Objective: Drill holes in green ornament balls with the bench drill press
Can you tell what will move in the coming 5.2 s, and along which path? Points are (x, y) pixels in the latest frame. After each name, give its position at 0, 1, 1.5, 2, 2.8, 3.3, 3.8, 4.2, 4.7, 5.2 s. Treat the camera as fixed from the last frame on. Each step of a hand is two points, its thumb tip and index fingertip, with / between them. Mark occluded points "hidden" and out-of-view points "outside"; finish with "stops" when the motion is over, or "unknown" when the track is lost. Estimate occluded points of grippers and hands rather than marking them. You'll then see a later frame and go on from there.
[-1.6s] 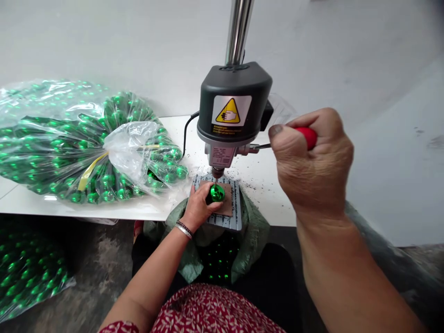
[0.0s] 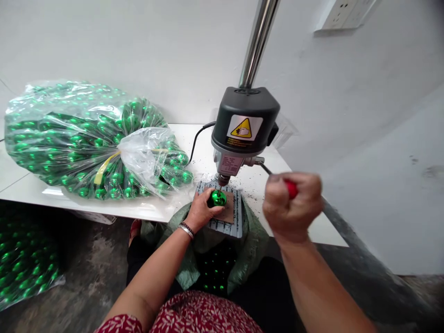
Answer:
drill press feed lever with red knob: (289, 189) (307, 125) (310, 124) (307, 124) (307, 140) (296, 175) (279, 198) (305, 115) stops
green ornament ball: hidden hidden (198, 208) (210, 193) (218, 198) (219, 197) (218, 198) (216, 200) hidden hidden
left hand: (222, 207)/(219, 192) (174, 184)/(174, 182) (199, 217)/(195, 196) (214, 198)/(206, 185) (220, 207)/(219, 190) (220, 207)/(218, 189) (221, 208)/(219, 190) (220, 209)/(217, 194) (178, 213)/(184, 210) (189, 187)/(190, 175)
right hand: (272, 170)/(275, 176) (283, 118)/(291, 131) (286, 118)/(295, 132) (283, 117)/(295, 130) (281, 130)/(292, 142) (278, 165)/(280, 172) (264, 188)/(265, 192) (285, 112)/(294, 126) (281, 110)/(292, 124) (281, 109)/(292, 124)

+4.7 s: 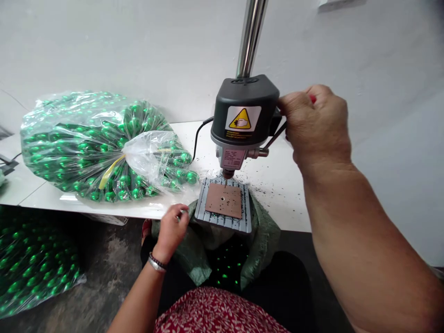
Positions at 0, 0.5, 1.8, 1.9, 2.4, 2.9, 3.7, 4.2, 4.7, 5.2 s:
drill press feed lever with red knob: (311, 100) (311, 99) (313, 97) (313, 96) (313, 98) (315, 104) (295, 181) (284, 192) (315, 110) (314, 113)
green ornament ball: (191, 178) (193, 179) (216, 192) (216, 192) (225, 194) (224, 193) (224, 194) (225, 194) (231, 230) hidden
left hand: (185, 212)/(191, 208) (195, 185)/(195, 173) (220, 199)/(215, 184) (220, 199)/(216, 183) (226, 200)/(224, 185) (228, 202)/(225, 187) (228, 202)/(225, 187) (229, 203)/(226, 188) (230, 245)/(234, 217) (176, 184)/(177, 183)
right hand: (283, 97)/(296, 111) (283, 96)/(296, 110) (287, 83)/(301, 108) (288, 83)/(301, 107) (289, 85)/(305, 107) (292, 95)/(298, 110) (277, 165)/(277, 178) (270, 180)/(271, 188) (286, 104)/(297, 123) (283, 103)/(290, 121)

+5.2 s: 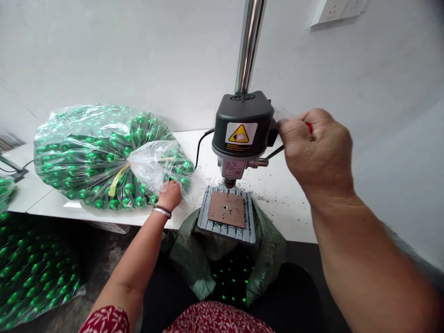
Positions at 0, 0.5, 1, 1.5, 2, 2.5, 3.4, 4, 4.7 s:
drill press feed lever with red knob: (307, 128) (308, 128) (306, 128) (307, 129) (307, 129) (308, 129) (306, 130) (301, 170) (292, 191)
green ornament ball: hidden (180, 203) (210, 211) (218, 202) (218, 201) (223, 201) stops
left hand: (179, 192)/(179, 191) (182, 202)/(177, 192) (216, 218)/(208, 200) (218, 210)/(222, 192) (223, 207)/(219, 193) (225, 210)/(227, 194) (230, 208)/(227, 193) (230, 211)/(227, 194) (230, 212)/(227, 195)
right hand: (278, 119)/(286, 135) (281, 124)/(287, 134) (280, 118)/(291, 136) (284, 115)/(290, 134) (283, 117)/(290, 135) (284, 117)/(291, 134) (281, 120)/(289, 133) (279, 158)/(285, 166) (276, 177)/(278, 183)

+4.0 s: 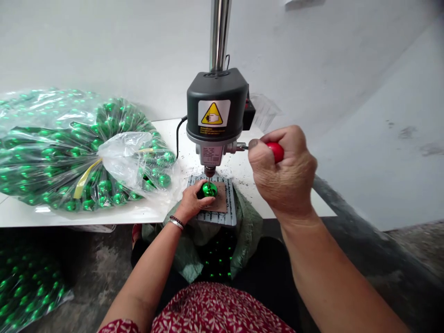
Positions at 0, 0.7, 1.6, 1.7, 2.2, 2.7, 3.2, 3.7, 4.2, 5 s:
drill press feed lever with red knob: (274, 152) (266, 174) (281, 102) (278, 104) (281, 106) (282, 105) (283, 103) (280, 103) (279, 103) (273, 154)
green ornament ball: (209, 191) (209, 191) (212, 215) (217, 234) hidden hidden hidden hidden hidden hidden
green ornament ball: (164, 180) (164, 180) (164, 180) (164, 180) (168, 188) (174, 198) (181, 212) (202, 189) (204, 188) (209, 190)
left hand: (213, 199)/(209, 182) (213, 199)/(210, 183) (213, 229)/(213, 203) (216, 249)/(222, 219) (158, 184)/(162, 181) (160, 192)/(164, 183) (185, 222)/(184, 205) (205, 192)/(204, 189) (209, 192)/(206, 185) (214, 197)/(208, 187)
right hand: (253, 141)/(260, 148) (251, 161)/(253, 167) (256, 101)/(265, 114) (256, 103)/(265, 116) (257, 102)/(266, 114) (258, 100)/(267, 114) (256, 100)/(267, 112) (254, 101)/(272, 111) (254, 97)/(271, 111) (252, 146)/(261, 152)

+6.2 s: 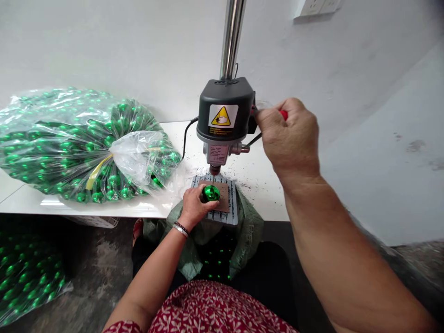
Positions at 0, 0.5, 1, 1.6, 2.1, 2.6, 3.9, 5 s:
drill press feed lever with red knob: (282, 115) (283, 116) (284, 116) (284, 115) (282, 116) (282, 114) (277, 151) (260, 185)
green ornament ball: hidden hidden hidden (185, 202) (200, 190) (206, 189) (210, 189) (210, 189)
left hand: (216, 203)/(210, 190) (180, 210)/(187, 203) (165, 184)/(163, 178) (181, 203)/(181, 190) (198, 190)/(194, 182) (208, 193)/(205, 183) (215, 195)/(211, 181) (215, 195)/(211, 182)
right hand: (261, 111)/(270, 124) (259, 114)/(267, 122) (261, 113)/(268, 123) (261, 110)/(269, 121) (258, 111)/(271, 120) (258, 109)/(269, 119) (254, 141)/(264, 149) (246, 173)/(252, 176)

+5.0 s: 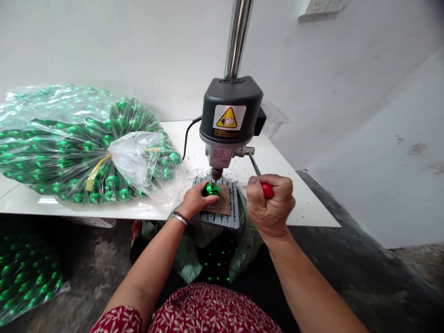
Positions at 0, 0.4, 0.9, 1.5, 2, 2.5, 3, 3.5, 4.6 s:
drill press feed lever with red knob: (266, 190) (292, 112) stops
green ornament ball: (212, 191) (206, 196) (212, 241) (210, 263) hidden hidden hidden hidden hidden
green ornament ball: hidden hidden hidden hidden hidden hidden hidden (174, 211) (205, 189)
left hand: (217, 197)/(213, 183) (213, 202)/(210, 192) (213, 240)/(217, 236) (214, 280)/(213, 244) (174, 224)/(176, 213) (167, 179)/(171, 171) (173, 184)/(169, 172) (166, 205)/(174, 197) (212, 192)/(206, 183)
right hand: (252, 177)/(258, 180) (268, 105)/(278, 118) (271, 105)/(285, 119) (271, 105)/(287, 118) (273, 103)/(287, 118) (271, 104)/(282, 120) (268, 104)/(276, 120) (268, 106)/(280, 120) (270, 100)/(289, 117)

